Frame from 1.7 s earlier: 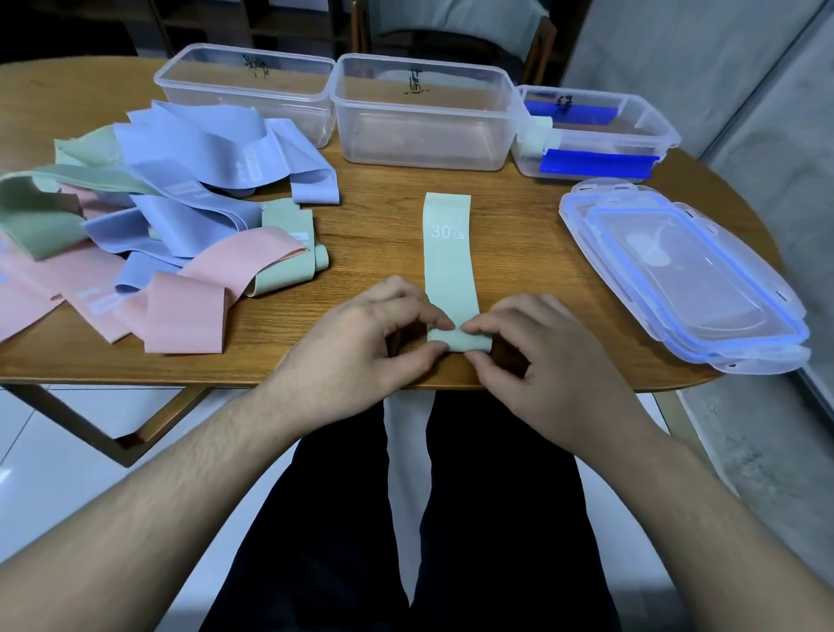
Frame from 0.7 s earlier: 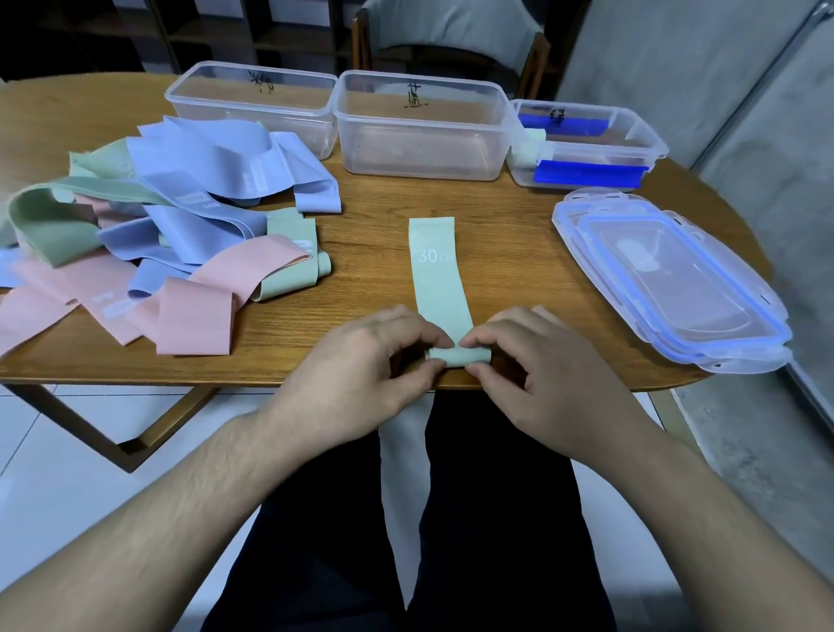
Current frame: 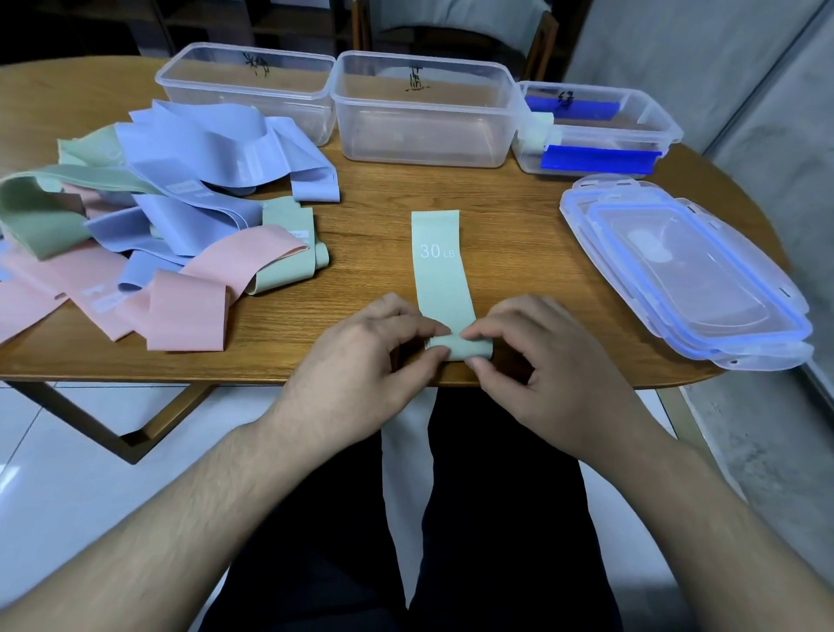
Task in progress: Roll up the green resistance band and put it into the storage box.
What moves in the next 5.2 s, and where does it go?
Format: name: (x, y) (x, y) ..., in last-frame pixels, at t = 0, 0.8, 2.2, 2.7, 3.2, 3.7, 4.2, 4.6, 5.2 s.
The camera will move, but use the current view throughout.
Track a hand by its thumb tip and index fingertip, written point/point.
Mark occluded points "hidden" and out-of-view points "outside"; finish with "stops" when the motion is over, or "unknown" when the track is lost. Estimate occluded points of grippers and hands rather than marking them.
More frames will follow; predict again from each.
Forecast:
green resistance band marked 30 LB: (444, 295) (445, 284) (450, 282) (456, 320) (456, 311) (458, 307) (456, 299) (456, 291) (462, 334)
left hand: (445, 351)/(449, 329) (440, 340)/(448, 311) (449, 326)/(443, 298) (456, 378)/(454, 338) (452, 354)/(456, 317) (445, 339)/(450, 313) (446, 333)/(452, 295) (445, 322)/(448, 277) (453, 363)/(453, 321)
right hand: (477, 357)/(468, 335) (476, 343)/(466, 319) (463, 328)/(459, 302) (475, 371)/(469, 341) (475, 366)/(468, 336) (476, 346)/(465, 311) (477, 336)/(463, 304) (473, 337)/(468, 298) (475, 367)/(471, 339)

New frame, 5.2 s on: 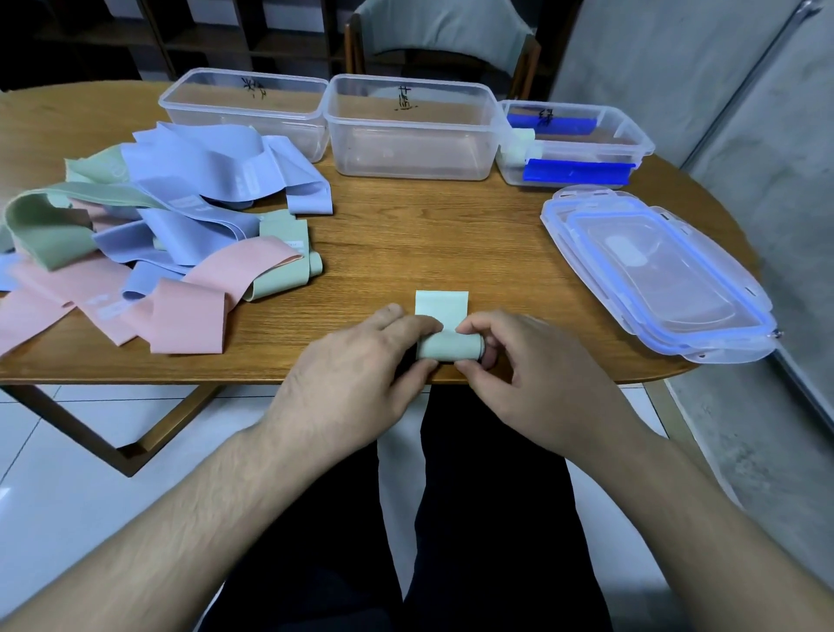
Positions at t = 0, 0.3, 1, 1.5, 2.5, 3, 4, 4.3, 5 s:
green resistance band marked 30 LB: (447, 334) (448, 337) (449, 322) (449, 311) (447, 264) (488, 229) (561, 107) (555, 123) (531, 151)
left hand: (438, 360)/(439, 322) (432, 356)/(438, 328) (432, 348)/(438, 309) (439, 333)/(440, 271) (455, 260)/(442, 233) (502, 225)/(502, 207) (562, 101)/(557, 72) (567, 116)/(570, 83) (544, 107)/(522, 134)
right hand: (460, 365)/(456, 338) (460, 366)/(453, 330) (462, 343)/(460, 318) (458, 335)/(452, 301) (431, 308)/(479, 266) (466, 274)/(483, 196) (546, 113)/(562, 80) (580, 95)/(575, 89) (546, 156)/(544, 161)

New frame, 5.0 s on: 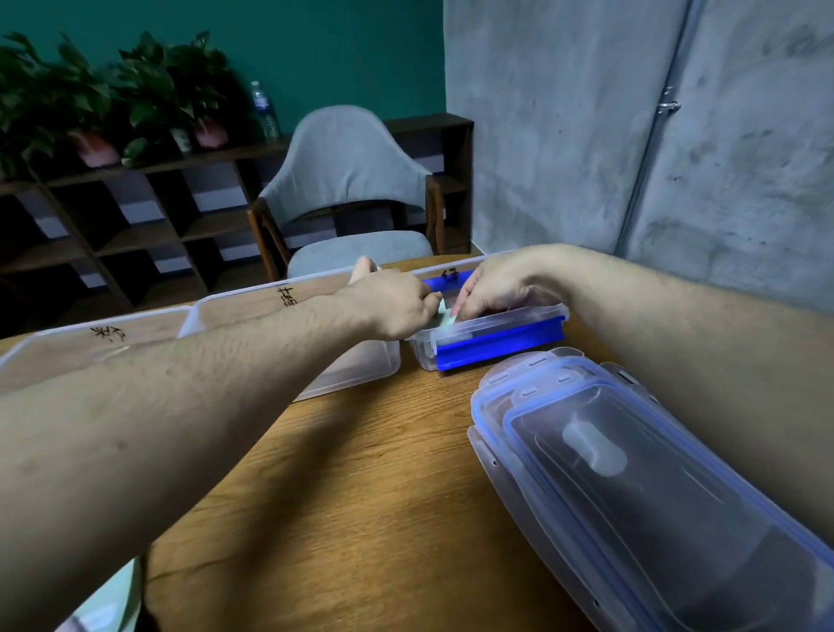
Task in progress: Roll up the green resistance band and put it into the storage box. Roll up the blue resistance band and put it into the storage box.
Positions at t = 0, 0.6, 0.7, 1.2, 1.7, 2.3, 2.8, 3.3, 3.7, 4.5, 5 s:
blue resistance band: (1, 496) (1, 496) (1, 496) (1, 496) (1, 496) (1, 496) (5, 516) (121, 581) (140, 566) (247, 606) outside
left hand: (436, 283)/(425, 308) (432, 283)/(421, 306) (424, 287)/(415, 311) (295, 493)/(319, 482) (51, 618)/(89, 618) outside/(28, 602) (78, 619)/(61, 622) outside outside outside/(211, 606) outside
right hand: (456, 335)/(459, 331) (446, 295)/(460, 304) (440, 294)/(452, 304) (315, 461)/(336, 475) (128, 614)/(161, 611) (119, 555)/(121, 525) (169, 549)/(165, 548) (275, 590)/(251, 579) (123, 607)/(171, 502) (319, 541)/(263, 551) (441, 523)/(382, 548)

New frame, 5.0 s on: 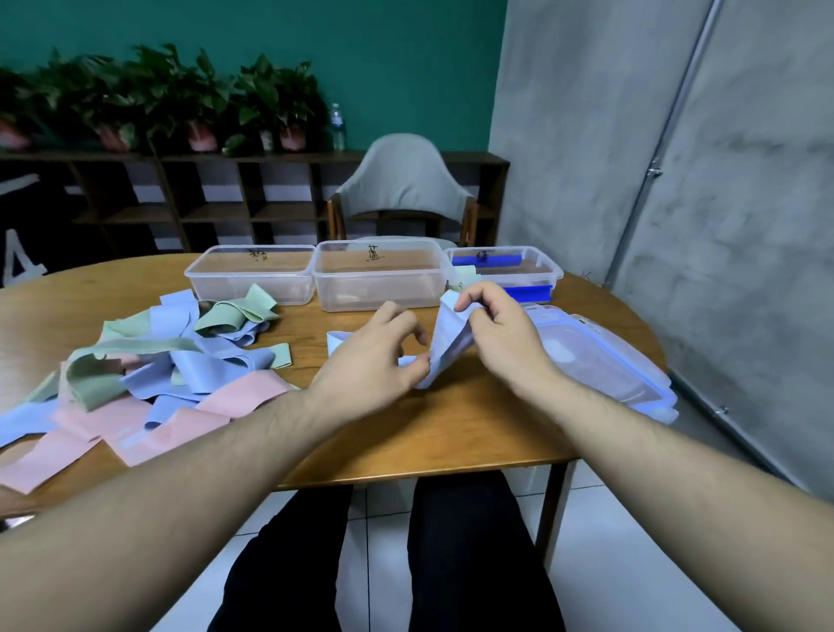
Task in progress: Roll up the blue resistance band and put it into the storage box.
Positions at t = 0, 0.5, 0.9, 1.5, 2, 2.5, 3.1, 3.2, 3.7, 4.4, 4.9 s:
blue resistance band: (443, 341) (467, 348) (445, 390) (464, 421) (439, 391) (429, 387) (426, 390) (426, 389) (422, 379) stops
left hand: (430, 358)/(424, 346) (460, 308)/(455, 303) (471, 285)/(470, 280) (451, 230)/(434, 257) (418, 295)/(415, 282) (406, 317)/(402, 305) (428, 341)/(430, 327) (428, 352)/(432, 339) (436, 452)/(442, 425) (426, 452)/(437, 443) (432, 451)/(440, 441)
right hand: (479, 318)/(457, 313) (492, 297)/(489, 281) (475, 294)/(467, 287) (472, 280)/(457, 289) (443, 311)/(442, 321) (432, 327)/(432, 337) (429, 351)/(422, 354) (429, 363)/(422, 365) (452, 434)/(438, 412) (451, 450)/(443, 440) (456, 450)/(447, 430)

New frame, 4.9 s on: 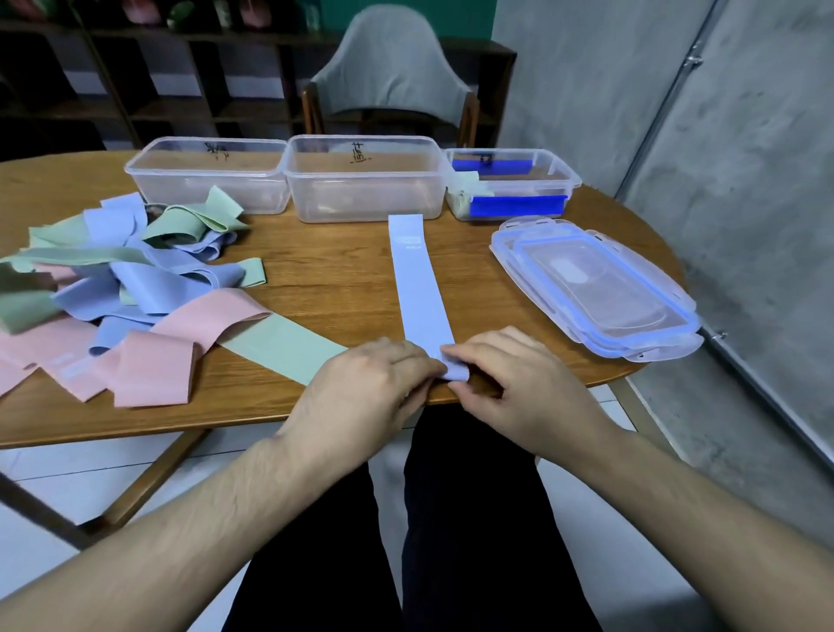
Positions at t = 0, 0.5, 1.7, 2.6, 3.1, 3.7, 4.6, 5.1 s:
blue resistance band: (420, 300) (420, 300) (421, 300) (416, 290) (417, 291) (414, 290) (409, 282) (408, 280)
left hand: (431, 380)/(439, 369) (431, 375)/(434, 365) (427, 376)/(427, 364) (422, 352)/(430, 343) (422, 350)/(428, 341) (414, 355)/(424, 341) (405, 339)/(414, 324) (403, 338)/(413, 324)
right hand: (457, 378)/(447, 356) (456, 378)/(444, 372) (457, 375)/(449, 366) (449, 351)/(446, 352) (454, 358)/(447, 345) (447, 341)/(436, 333) (445, 336)/(434, 328) (440, 343)/(430, 324)

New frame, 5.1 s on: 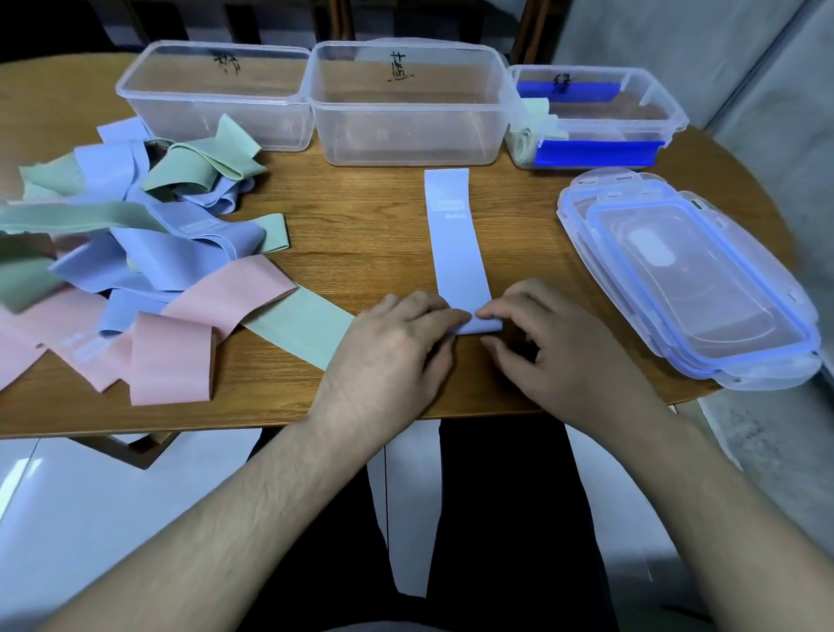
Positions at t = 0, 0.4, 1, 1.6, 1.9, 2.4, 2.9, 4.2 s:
blue resistance band: (457, 255) (457, 253) (471, 293) (471, 288) (471, 285) (470, 279) (471, 273) (461, 318)
left hand: (449, 334)/(460, 314) (461, 322)/(452, 316) (467, 366)/(465, 350) (468, 356)/(472, 330) (458, 353)/(468, 334) (454, 340)/(466, 318) (447, 330)/(464, 313) (462, 377)/(455, 358)
right hand: (492, 340)/(481, 315) (483, 326)/(474, 303) (503, 377)/(486, 354) (490, 363)/(487, 342) (491, 352)/(484, 333) (490, 345)/(482, 324) (488, 338)/(483, 305) (490, 379)/(473, 357)

